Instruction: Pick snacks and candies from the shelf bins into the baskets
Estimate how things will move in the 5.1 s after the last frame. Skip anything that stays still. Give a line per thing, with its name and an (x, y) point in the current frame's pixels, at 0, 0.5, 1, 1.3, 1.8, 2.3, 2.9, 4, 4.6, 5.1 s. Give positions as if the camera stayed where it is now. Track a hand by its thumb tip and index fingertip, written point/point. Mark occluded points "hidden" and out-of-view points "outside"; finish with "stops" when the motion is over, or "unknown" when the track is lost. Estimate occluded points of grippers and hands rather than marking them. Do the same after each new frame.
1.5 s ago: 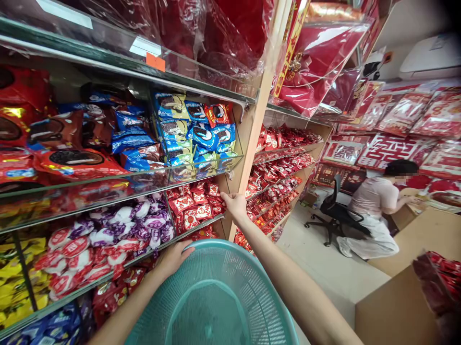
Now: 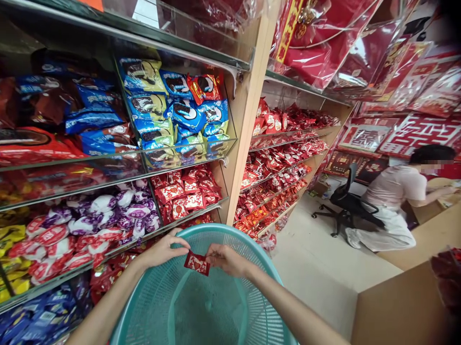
teal plastic basket: (206, 295) (206, 293) (208, 295) (210, 293) (210, 282) (211, 281) (212, 289) (214, 289) (214, 278) (212, 273)
red wrapped candy: (197, 264) (198, 261) (209, 264) stops
red wrapped candy: hidden hidden hidden hidden hidden hidden (216, 186) (205, 261) (211, 257) (211, 257)
right hand: (207, 261)/(209, 263) (209, 254)/(211, 257) (213, 258)/(219, 258) (215, 260)/(221, 261) (219, 224)/(221, 231) (218, 193)/(217, 192) (230, 186)/(226, 188) (203, 253)/(202, 249) (205, 197)/(209, 204) unknown

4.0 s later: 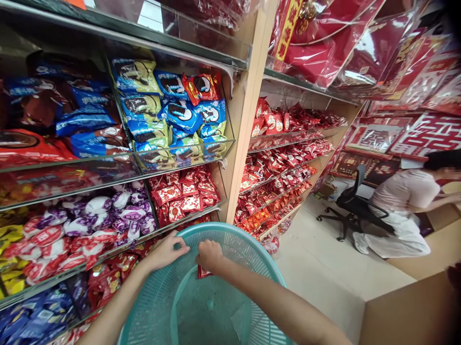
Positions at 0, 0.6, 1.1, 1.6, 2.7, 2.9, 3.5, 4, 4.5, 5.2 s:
teal plastic basket: (210, 293) (210, 282) (209, 277) (209, 277) (207, 292) (208, 290) (210, 285) (213, 280) (213, 275) (212, 290)
red wrapped candy: hidden hidden hidden hidden (220, 260) (213, 252) (206, 257) (201, 259) stops
red wrapped candy: hidden hidden hidden hidden hidden hidden hidden hidden (196, 179) (200, 260)
right hand: (201, 256)/(201, 252) (202, 199)/(206, 207) unknown

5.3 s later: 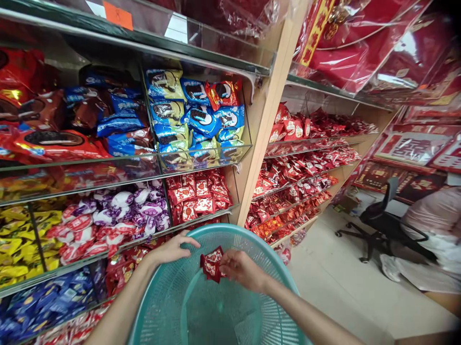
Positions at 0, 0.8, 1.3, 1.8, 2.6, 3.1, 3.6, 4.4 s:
red wrapped candy: (212, 267) (204, 258) (204, 257) (203, 256) (218, 248) (214, 254) stops
left hand: (190, 256)/(201, 249) (198, 252)/(192, 257) (198, 252)/(190, 256) (198, 256)/(194, 257) (197, 248)/(196, 253) (196, 251)/(196, 253) (196, 251)/(196, 252) (193, 251)/(196, 252)
right hand: (218, 268)/(221, 272) (213, 255)/(215, 260) (217, 245)/(218, 257) (211, 244)/(206, 262) (220, 248)/(224, 240) (215, 252)/(221, 246) (220, 249)/(225, 245) (207, 194)/(213, 200)

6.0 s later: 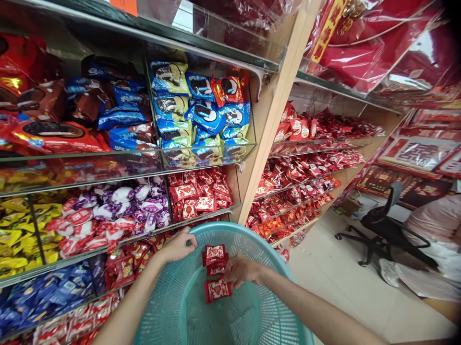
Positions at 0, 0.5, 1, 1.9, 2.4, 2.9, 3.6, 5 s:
teal plastic basket: (220, 293) (220, 296) (219, 292) (220, 286) (221, 290) (220, 294) (220, 289) (209, 276)
red wrapped candy: hidden hidden hidden (190, 190) (195, 188) (218, 275) hidden (228, 282)
left hand: (193, 248)/(195, 250) (195, 246)/(197, 250) (194, 247)/(197, 249) (192, 247)/(195, 249) (193, 247)/(195, 249) (194, 247)/(197, 249) (197, 245)/(200, 247) (182, 247)/(184, 253)
right hand: (223, 280)/(227, 281) (226, 276)/(232, 280) (232, 270)/(234, 274) (194, 185)/(195, 191) (207, 181)/(209, 189) (221, 265)/(228, 273) unknown

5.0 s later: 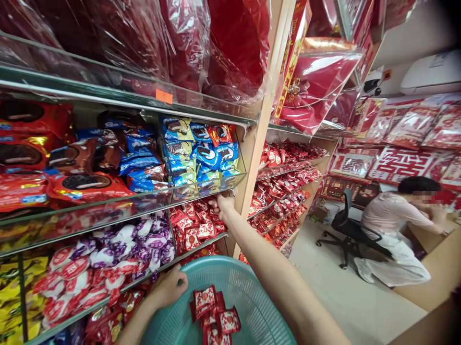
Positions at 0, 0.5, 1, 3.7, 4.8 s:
teal plastic basket: (218, 314) (228, 323) outside outside outside
red wrapped candy: (213, 203) (219, 208) (255, 266) (216, 337) (215, 335)
left hand: (184, 285)/(186, 293) (192, 291)/(194, 297) (197, 304)/(198, 310) (191, 285)/(189, 295) (190, 285)/(190, 294)
right hand: (214, 193)/(216, 197) (221, 205)/(222, 210) (263, 264)/(264, 270) (222, 344)/(224, 334) (236, 311)/(240, 323)

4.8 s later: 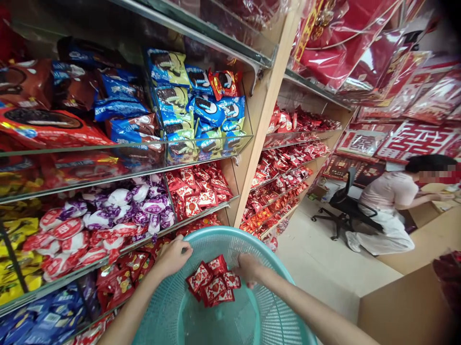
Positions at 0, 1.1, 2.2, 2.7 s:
teal plastic basket: (218, 297) (215, 284) (220, 302) (219, 304)
red wrapped candy: hidden hidden (215, 255) (205, 259)
left hand: (191, 248)/(191, 255) (190, 248)/(190, 256) (192, 251)/(195, 252) (197, 258)/(193, 262)

